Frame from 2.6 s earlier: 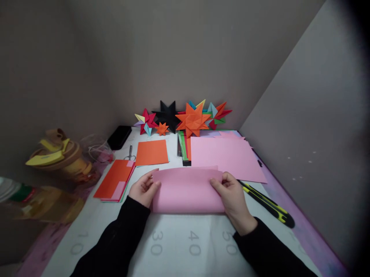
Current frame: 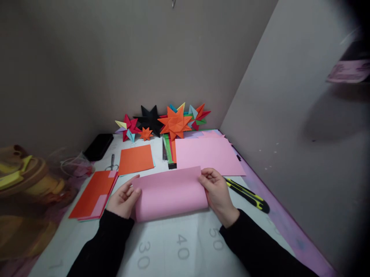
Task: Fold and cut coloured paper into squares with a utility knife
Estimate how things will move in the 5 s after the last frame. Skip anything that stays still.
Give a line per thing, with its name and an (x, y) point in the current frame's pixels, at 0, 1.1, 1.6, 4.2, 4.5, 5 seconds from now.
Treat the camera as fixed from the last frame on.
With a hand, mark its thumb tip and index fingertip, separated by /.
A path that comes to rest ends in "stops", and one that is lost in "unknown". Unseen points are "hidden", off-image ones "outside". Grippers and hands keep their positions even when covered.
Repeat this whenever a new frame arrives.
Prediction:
pink paper sheet: (171, 195) (172, 194) (166, 206) (175, 212) (169, 210) (168, 206)
left hand: (143, 187)/(138, 176) (143, 189)/(139, 177) (140, 194)/(136, 184) unknown
right hand: (199, 177)/(202, 172) (200, 175)/(203, 172) (191, 185)/(196, 182) (146, 275)/(139, 262) (186, 258)/(186, 232) (205, 240)/(198, 218)

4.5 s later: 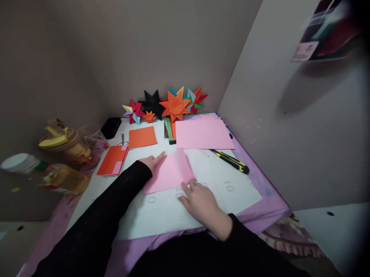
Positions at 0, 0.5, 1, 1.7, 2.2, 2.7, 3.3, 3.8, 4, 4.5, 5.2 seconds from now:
pink paper sheet: (169, 172) (168, 169) (158, 164) (157, 168) (158, 167) (156, 165) stops
black and yellow utility knife: (231, 161) (231, 161) (231, 161) (231, 161) (231, 161) (223, 157) (205, 167) (200, 171) (199, 171) (205, 173) (201, 171)
left hand: (151, 171)/(163, 153) (163, 185)/(171, 171) (163, 181)/(167, 176) (150, 190)/(150, 184) (148, 197)/(135, 193) (153, 184)/(166, 177) (150, 182)/(166, 177) (160, 186)/(167, 177) stops
right hand: (181, 196)/(181, 184) (195, 188)/(190, 176) (172, 193)/(166, 177) (176, 188)/(175, 174) (184, 184)/(184, 172) (224, 161)/(225, 152) (211, 170)/(204, 161) (207, 173)/(198, 164) (206, 173)/(197, 165) (213, 173)/(202, 167) (208, 172)/(199, 164)

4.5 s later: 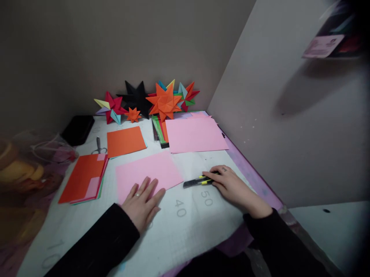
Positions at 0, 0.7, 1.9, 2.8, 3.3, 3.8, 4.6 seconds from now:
black and yellow utility knife: (206, 180) (201, 177) (196, 177) (197, 179) (198, 180) (198, 181) (198, 183)
right hand: (215, 180)/(202, 173) (209, 179)/(198, 170) (204, 177)/(191, 171) (206, 180)/(192, 174) (204, 180)/(192, 174) (205, 181)/(192, 175) (204, 183)/(192, 177)

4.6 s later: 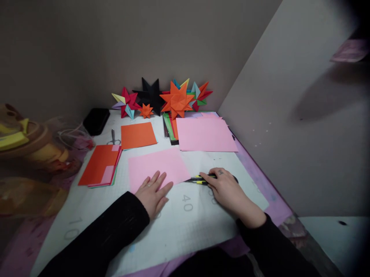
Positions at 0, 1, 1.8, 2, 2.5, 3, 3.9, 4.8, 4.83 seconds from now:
black and yellow utility knife: (206, 180) (206, 182) (204, 182) (204, 183) (203, 183) (201, 183) (196, 185) (191, 187) (191, 187)
left hand: (163, 196)/(171, 183) (162, 197)/(171, 183) (163, 196)/(171, 183) (163, 197)/(171, 183) (162, 198)/(170, 183) (158, 195)/(164, 178) stops
right hand: (212, 181)/(200, 174) (212, 183)/(200, 175) (212, 184)/(199, 176) (211, 185)/(200, 177) (210, 186)/(198, 178) (209, 186)/(197, 177) (204, 188)/(191, 179) (197, 190)/(185, 181) (197, 190)/(185, 181)

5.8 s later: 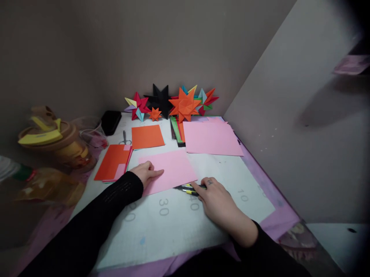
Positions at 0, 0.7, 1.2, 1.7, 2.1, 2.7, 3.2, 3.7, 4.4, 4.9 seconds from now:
pink paper sheet: (166, 171) (167, 171) (166, 172) (166, 172) (166, 172) (166, 171) (167, 170) (171, 170) (179, 157) (181, 163)
black and yellow utility knife: (195, 190) (190, 191) (186, 193) (180, 194) (175, 196) (155, 208) (233, 162) (241, 165) stops
left hand: (157, 175)/(163, 171) (156, 174)/(164, 172) (159, 173)/(163, 172) (161, 172)/(163, 172) (161, 173)/(164, 172) (160, 174)/(163, 172) (153, 173)/(162, 169) (160, 163)/(159, 153) (168, 158)/(163, 156) (168, 163)/(167, 162)
right hand: (203, 194)/(191, 182) (198, 195)/(186, 184) (193, 198)/(182, 186) (186, 198)/(176, 186) (181, 199)/(171, 187) (166, 212)/(155, 201) (236, 167)/(231, 157) (199, 153)/(193, 149) (205, 150)/(194, 145) (195, 156)/(194, 151)

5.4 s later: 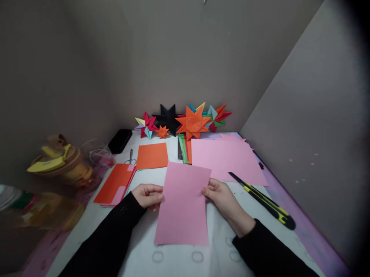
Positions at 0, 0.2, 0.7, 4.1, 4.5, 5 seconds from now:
pink paper sheet: (184, 203) (183, 204) (176, 187) (182, 191) (179, 176) (181, 176)
orange paper square: (153, 155) (153, 155) (153, 155) (178, 196) (179, 190) (179, 188)
left hand: (165, 197)/(167, 192) (166, 200)/(168, 190) (163, 186)/(158, 178) (169, 204)/(170, 193) (172, 201)/(174, 189) (173, 196)/(174, 184)
right hand: (200, 189)/(197, 183) (200, 189)/(196, 178) (199, 190)/(196, 173) (194, 191)/(191, 189) (192, 191)/(188, 187) (191, 191)/(186, 187)

